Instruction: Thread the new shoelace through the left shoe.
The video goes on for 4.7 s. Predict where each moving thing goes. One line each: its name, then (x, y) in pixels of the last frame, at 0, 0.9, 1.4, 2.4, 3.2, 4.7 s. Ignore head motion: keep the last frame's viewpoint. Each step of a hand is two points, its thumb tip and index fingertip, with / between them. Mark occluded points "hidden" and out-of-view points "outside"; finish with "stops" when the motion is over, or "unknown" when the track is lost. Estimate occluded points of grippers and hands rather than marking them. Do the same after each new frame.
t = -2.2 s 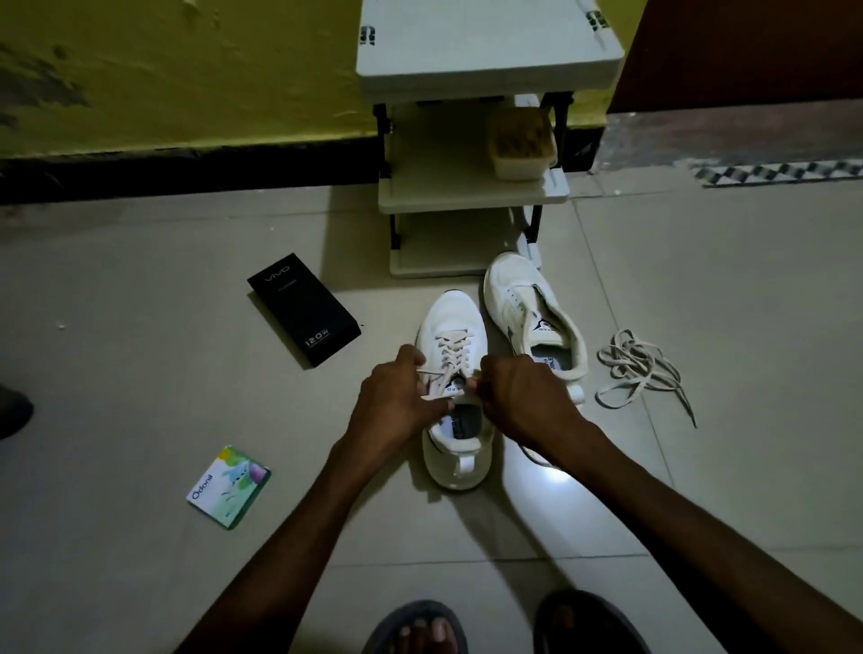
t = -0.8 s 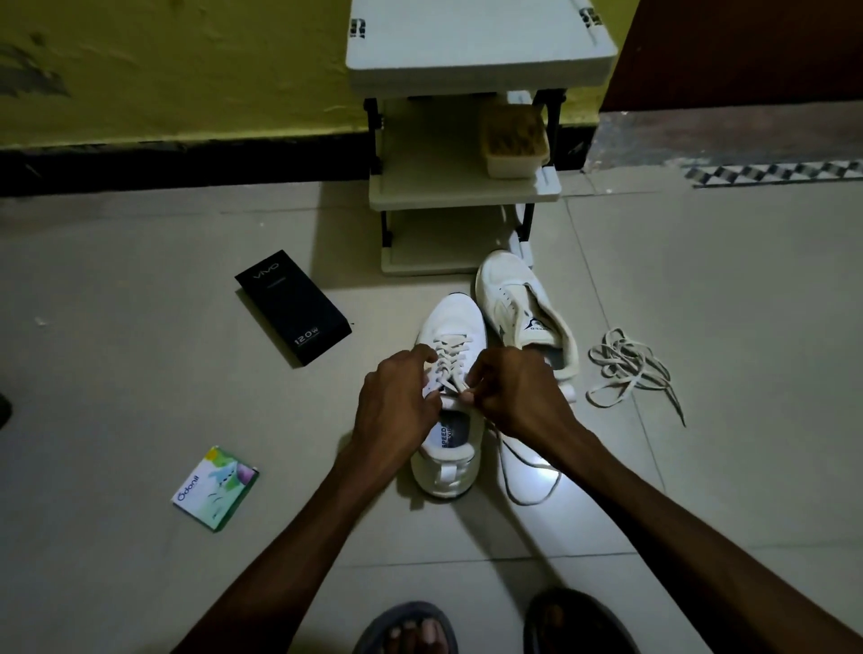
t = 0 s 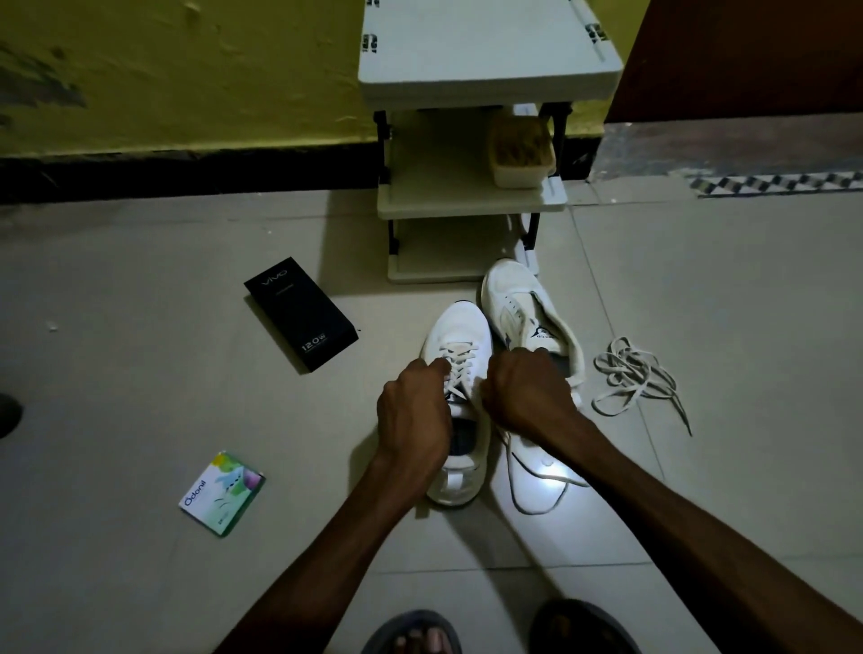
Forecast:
left hand: (441, 382)/(446, 365) (442, 292)/(448, 295) (443, 343)/(431, 313) (446, 406)/(442, 402) (435, 410)/(439, 400) (430, 397)/(435, 402)
right hand: (484, 381)/(495, 378) (506, 393)/(519, 400) (497, 407)/(492, 403) (462, 399)/(467, 399) (450, 413)/(447, 412) (427, 418)/(451, 384)

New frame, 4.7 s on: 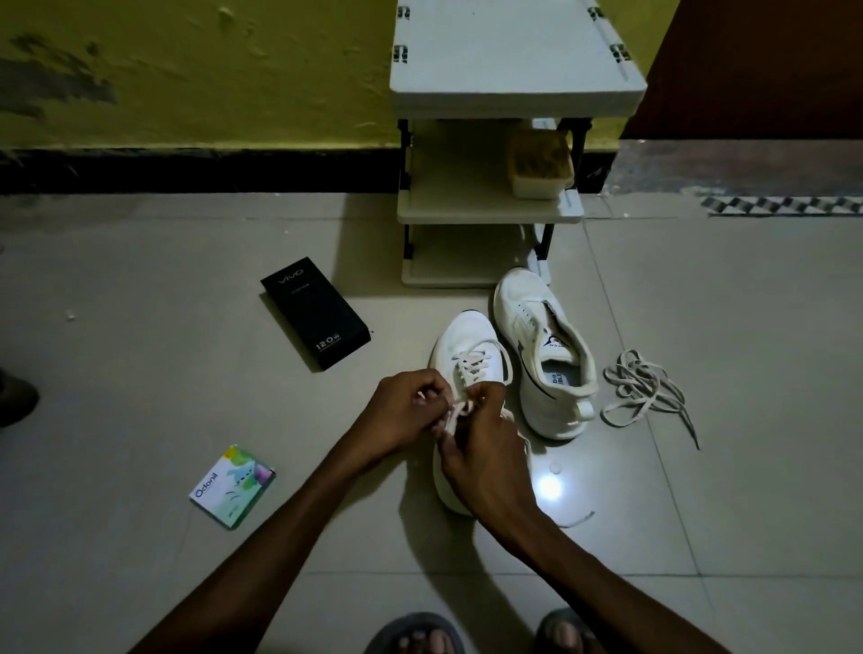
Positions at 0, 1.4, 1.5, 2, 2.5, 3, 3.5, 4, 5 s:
white sneaker: (465, 409) (469, 404) (470, 407) (483, 368) stops
off-white flat shoelace: (471, 380) (463, 373) (466, 375) (467, 390) (477, 377) (497, 316) (496, 285) (496, 282) (473, 383)
left hand: (443, 400)/(448, 404) (421, 262)/(428, 315) (417, 265)/(428, 317) (412, 316)/(429, 351) (452, 300)/(480, 306) (495, 129)/(499, 112) (492, 104)/(499, 91) (501, 103)/(506, 92) (466, 396)/(455, 399)
right hand: (440, 420)/(465, 387) (445, 425)/(462, 448) (444, 425)/(459, 446) (480, 426)/(503, 394) (512, 346)/(507, 361) (532, 204)/(509, 185) (534, 127)/(519, 126) (527, 128)/(511, 118) (485, 395)/(497, 409)

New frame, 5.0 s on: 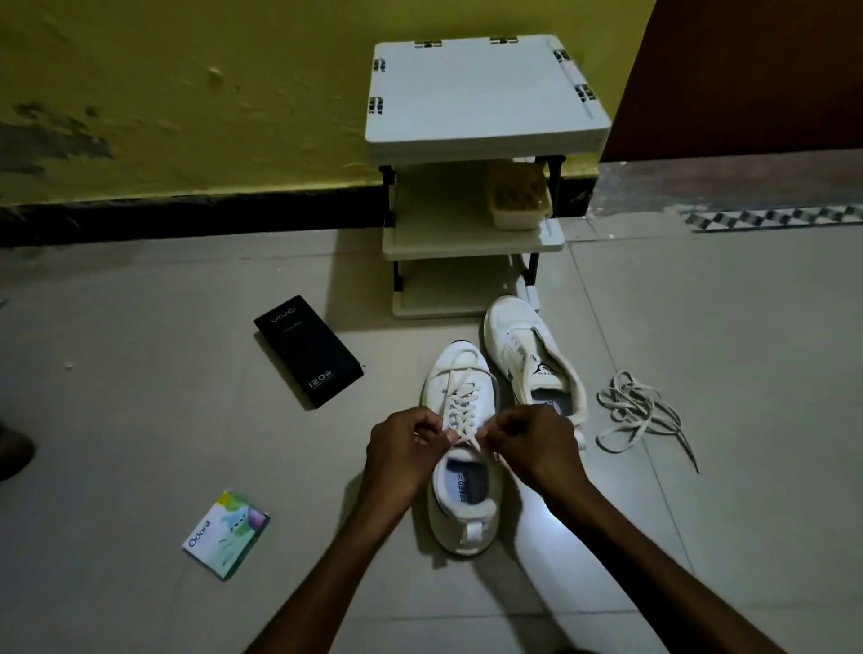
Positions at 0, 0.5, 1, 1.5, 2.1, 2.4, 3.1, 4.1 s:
off-white flat shoelace: (462, 418) (461, 415) (460, 387) (461, 320) (462, 351) (458, 394) (456, 400) (446, 395)
left hand: (456, 431)/(445, 435) (451, 414)/(456, 426) (442, 319)/(463, 335) (441, 204)/(466, 215) (438, 256)/(460, 266) (430, 366)/(435, 356) (444, 413)/(437, 417) (447, 352)/(460, 377)
right hand: (475, 429)/(488, 443) (460, 430)/(486, 447) (480, 298)/(465, 330) (499, 197)/(471, 207) (493, 256)/(479, 256) (488, 387)/(481, 391) (471, 415)/(468, 417) (439, 388)/(454, 413)

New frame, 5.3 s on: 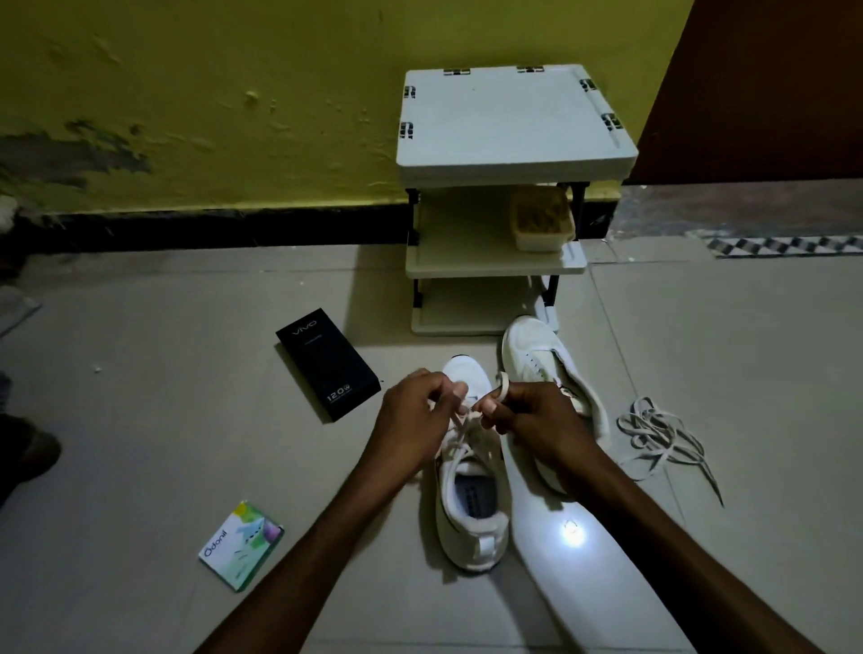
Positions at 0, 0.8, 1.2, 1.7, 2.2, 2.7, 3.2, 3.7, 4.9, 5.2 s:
left hand: (462, 384)/(459, 410) (476, 407)/(455, 422) (420, 432)/(411, 437) (450, 435)/(447, 439) (454, 440)/(448, 444) (461, 410)/(478, 419) (471, 414)/(477, 403) (455, 416)/(464, 400) (479, 439)/(486, 408) (462, 440)/(467, 404)
right hand: (481, 398)/(479, 417) (494, 397)/(493, 433) (519, 437)/(538, 421) (486, 452)/(483, 428) (500, 455)/(491, 441) (492, 409)/(489, 430) (492, 419)/(480, 413) (487, 395)/(467, 397) (473, 421)/(487, 405) (473, 438)/(483, 401)

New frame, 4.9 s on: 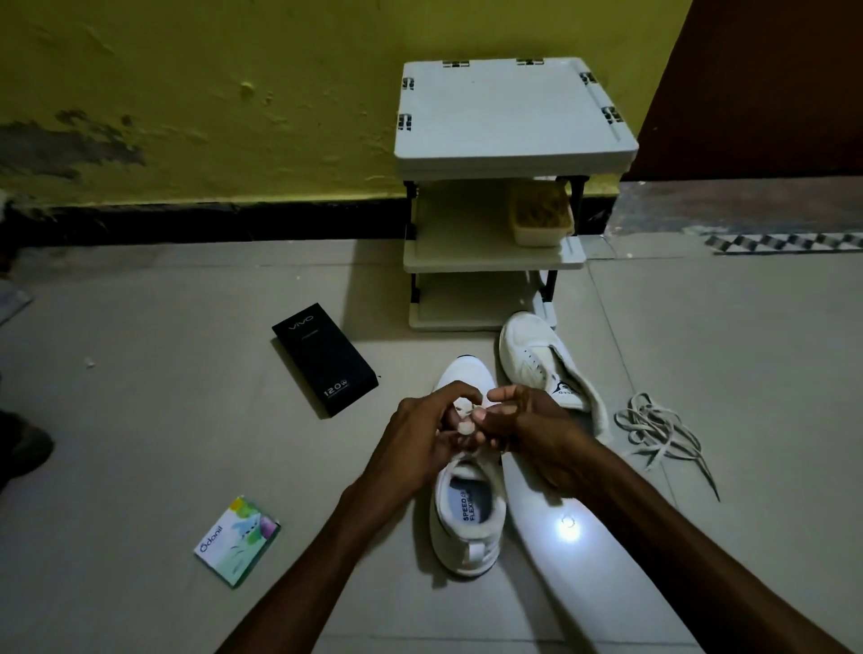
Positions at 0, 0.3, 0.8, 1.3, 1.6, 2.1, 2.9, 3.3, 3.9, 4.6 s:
white sneaker: (467, 465) (467, 465) (467, 465) (467, 465) (467, 465) (467, 465) (467, 465) (467, 465) (462, 447) (451, 395)
off-white flat shoelace: (467, 427) (465, 432) (462, 438) (459, 439) (460, 435) (463, 437) (466, 443) (464, 447) (458, 420) (472, 408)
left hand: (477, 434)/(484, 403) (460, 435)/(465, 399) (463, 416)/(472, 427) (424, 428)/(434, 433) (450, 405)/(452, 406) (444, 396)/(443, 404) (432, 397)/(427, 396) (440, 411)/(440, 421) (456, 429)/(442, 407) (467, 358)/(477, 348)
right hand: (472, 416)/(485, 400) (471, 432)/(481, 396) (474, 444)/(475, 431) (494, 443)/(488, 447) (489, 414)/(480, 403) (471, 414)/(467, 426) (486, 421)/(483, 440) (493, 448)/(493, 431) (470, 445)/(488, 411) (528, 354)/(528, 339)

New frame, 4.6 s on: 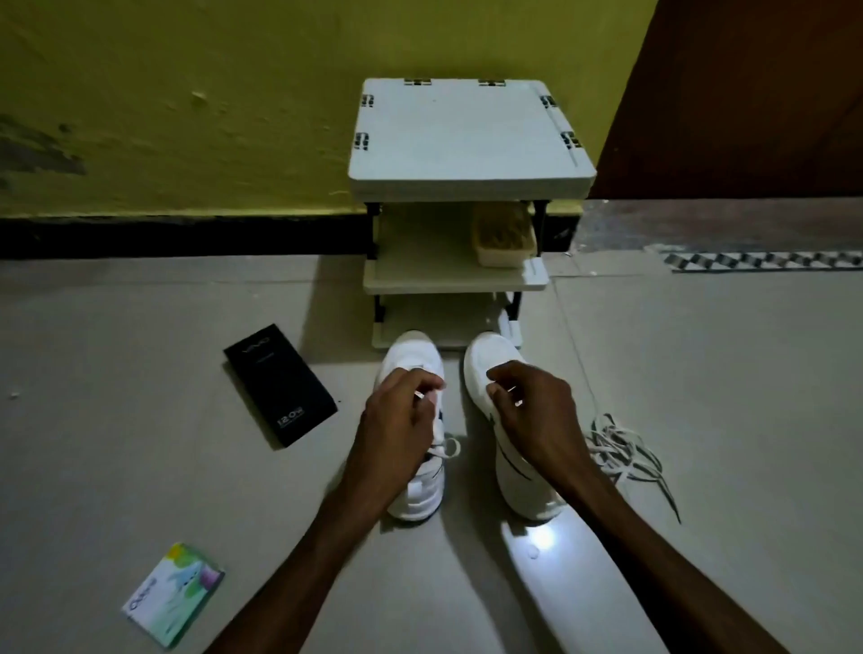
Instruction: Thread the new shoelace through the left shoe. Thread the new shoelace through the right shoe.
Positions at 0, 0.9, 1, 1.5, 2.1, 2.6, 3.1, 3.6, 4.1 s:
white sneaker: (512, 425) (527, 500) (531, 500) (529, 503) (529, 503) (529, 503) (528, 503) (521, 501) (529, 502)
off-white flat shoelace: (434, 438) (398, 412) stops
off-white flat shoelace: (626, 456) (626, 456) (626, 456) (620, 458) (616, 453) (578, 452) (574, 435) (578, 441) (544, 442)
left hand: (427, 388)/(439, 377) (538, 473)/(533, 446) (561, 460)/(560, 443) (599, 457)/(595, 458) (621, 450)/(615, 450) (564, 428)/(570, 434) (524, 398)/(522, 413) (480, 380)/(486, 387) (536, 430)/(544, 433)
right hand: (491, 382)/(491, 366) (567, 496)/(559, 475) (598, 487)/(594, 482) (665, 497)/(676, 508) (631, 454)/(639, 450) (566, 448)/(563, 434) (539, 415)/(535, 443) (587, 449)/(582, 468) (546, 435)/(544, 454)

